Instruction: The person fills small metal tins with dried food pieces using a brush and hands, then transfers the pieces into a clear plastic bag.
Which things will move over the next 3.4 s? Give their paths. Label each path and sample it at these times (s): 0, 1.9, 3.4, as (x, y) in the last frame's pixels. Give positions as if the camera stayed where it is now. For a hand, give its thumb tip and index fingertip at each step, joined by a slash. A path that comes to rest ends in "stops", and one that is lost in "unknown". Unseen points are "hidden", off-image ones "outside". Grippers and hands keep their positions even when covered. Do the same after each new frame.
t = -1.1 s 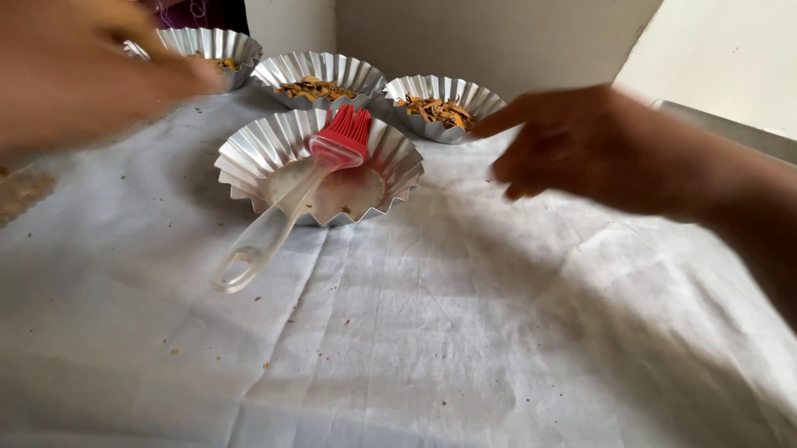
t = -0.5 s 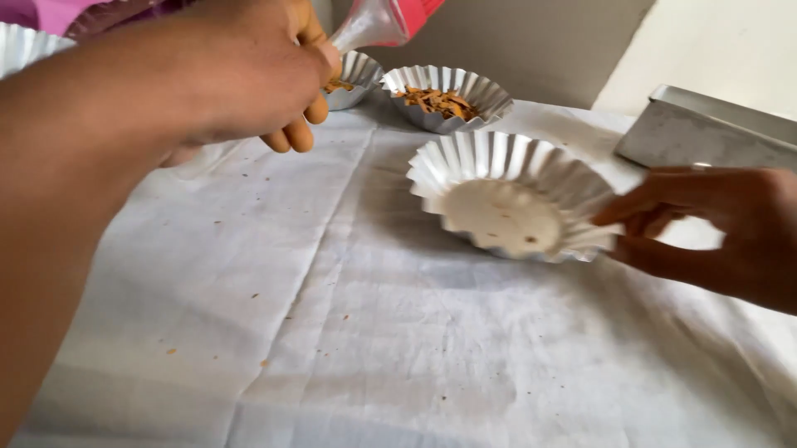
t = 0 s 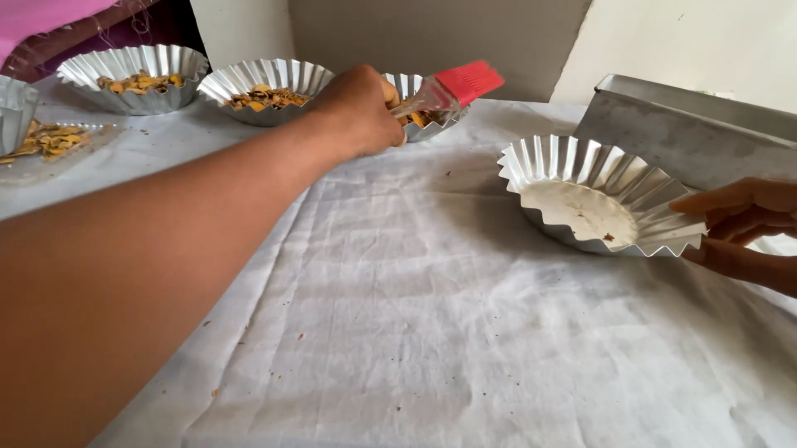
red silicone brush with clear handle: (430, 97) (333, 47) hidden
fluted metal tin: (600, 199) (565, 222) (565, 222)
long dried orange slice: hidden (388, 195) (437, 82)
left hand: (395, 145)/(390, 138) outside unknown
right hand: (698, 257)/(678, 205) (399, 194)/(394, 191) (453, 101)/(447, 105)

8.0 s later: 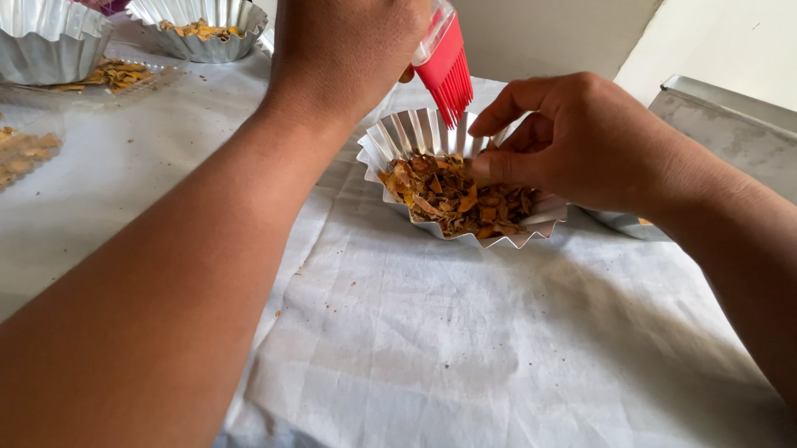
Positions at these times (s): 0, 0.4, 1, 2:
red silicone brush with clear handle: hidden (453, 61) hidden (456, 44)
small dried brown piece: (473, 164) (498, 128) hidden (584, 175)
right hand: (476, 173)/(482, 153) (505, 126)/(500, 102) unknown

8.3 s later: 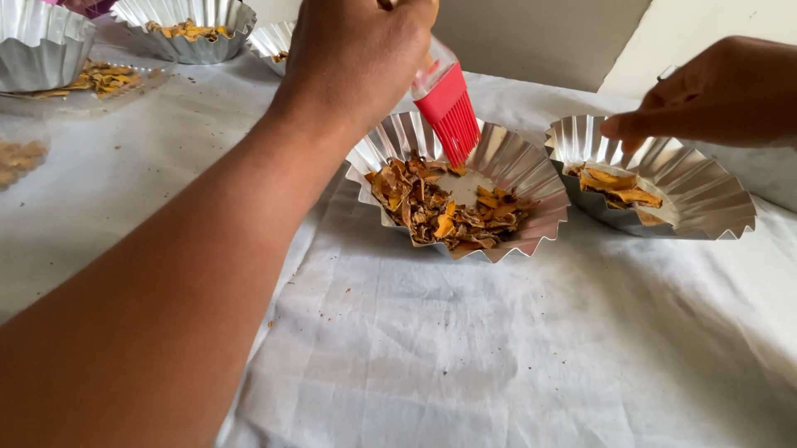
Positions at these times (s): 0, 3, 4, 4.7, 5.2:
red silicone brush with clear handle: (435, 72) (447, 45) hidden (430, 27) (435, 33)
pinch of dried orange pieces: hidden hidden hidden (465, 210) (478, 183)
left hand: (410, 20)/(395, 25) (411, 6)/(367, 9) unknown
right hand: (600, 135)/(625, 164) (501, 160)/(506, 167) unknown

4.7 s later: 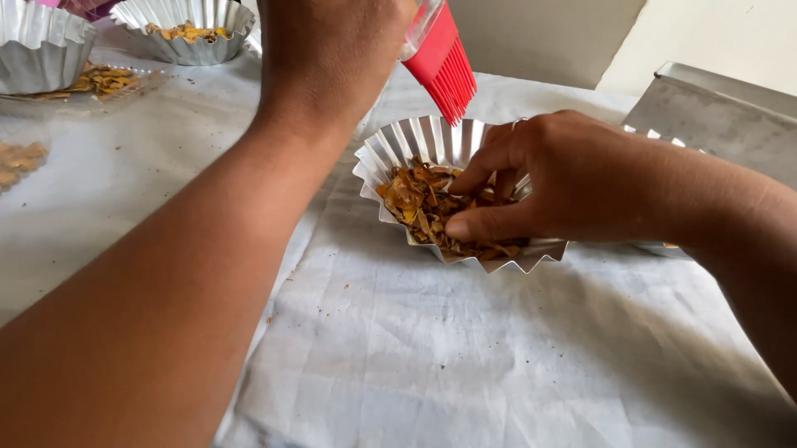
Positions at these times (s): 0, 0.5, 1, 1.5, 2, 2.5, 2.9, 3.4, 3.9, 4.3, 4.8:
red silicone brush with clear handle: (426, 27) (431, 33) (446, 28) (418, 9) (422, 32) (413, 64) (427, 83) (430, 85) (391, 47) (401, 30) (406, 70)
pinch of dried orange pieces: (463, 209) (476, 182) (532, 114) (560, 93) (644, 201) hidden hidden hidden hidden hidden hidden
pinch of dried orange pieces: hidden hidden hidden hidden hidden (459, 185) (479, 176) (463, 124) (482, 94) (506, 68) (662, 198)
left hand: (378, 19)/(358, 14) (377, 12)/(338, 3) (406, 30)/(375, 30) (390, 39)/outside (382, 15)/outside outside/(360, 33) (429, 48)/(398, 85) (449, 72)/(448, 90) (384, 6)/(394, 36) outside/(401, 28) (391, 40)/(374, 70)
right hand: (457, 233)/(460, 196) (486, 185)/(473, 185) (518, 97)/(504, 95) (573, 83)/(556, 75) (523, 151)/(530, 145) (439, 221)/(431, 174) (448, 206)/(442, 192) (457, 157)/(468, 154) (481, 127)/(486, 128) (505, 103)/(494, 109) (631, 171)/(626, 189)

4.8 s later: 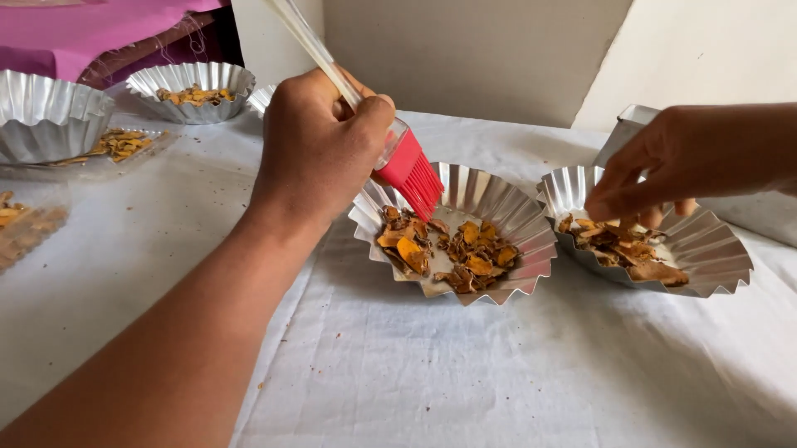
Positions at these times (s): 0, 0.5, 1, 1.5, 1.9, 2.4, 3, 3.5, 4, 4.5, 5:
red silicone brush with clear handle: (384, 134) (387, 140) (389, 152) (391, 115) (383, 120) (383, 114) (376, 110) (387, 130) (373, 105) stops
pinch of dried orange pieces: hidden (465, 246) (473, 216) (482, 156) (507, 134) (609, 232) (609, 232) (609, 232) (609, 232) (609, 232) hidden
pinch of dried orange pieces: hidden hidden hidden (416, 244) (416, 244) (416, 244) (433, 203) (479, 163) (537, 132) (634, 231) hidden
left hand: (370, 110)/(356, 136) (374, 114)/(360, 139) (380, 138)/(343, 155) (373, 73)/(384, 93) (372, 85)/(380, 108) (365, 79)/(359, 108) (355, 73)/(319, 122) (376, 83)/(381, 116) (355, 76)/(333, 120) (353, 84)/(311, 117) (350, 77)/(304, 101)
right hand: (595, 210)/(594, 226) (473, 262)/(461, 270) (484, 216)/(476, 224) (479, 144)/(468, 151) (514, 119)/(497, 126) (519, 171)/(560, 182) (447, 212)/(444, 218) (473, 167)/(459, 169) (564, 117)/(532, 117) (583, 168)/(593, 170) (474, 258)/(464, 241)

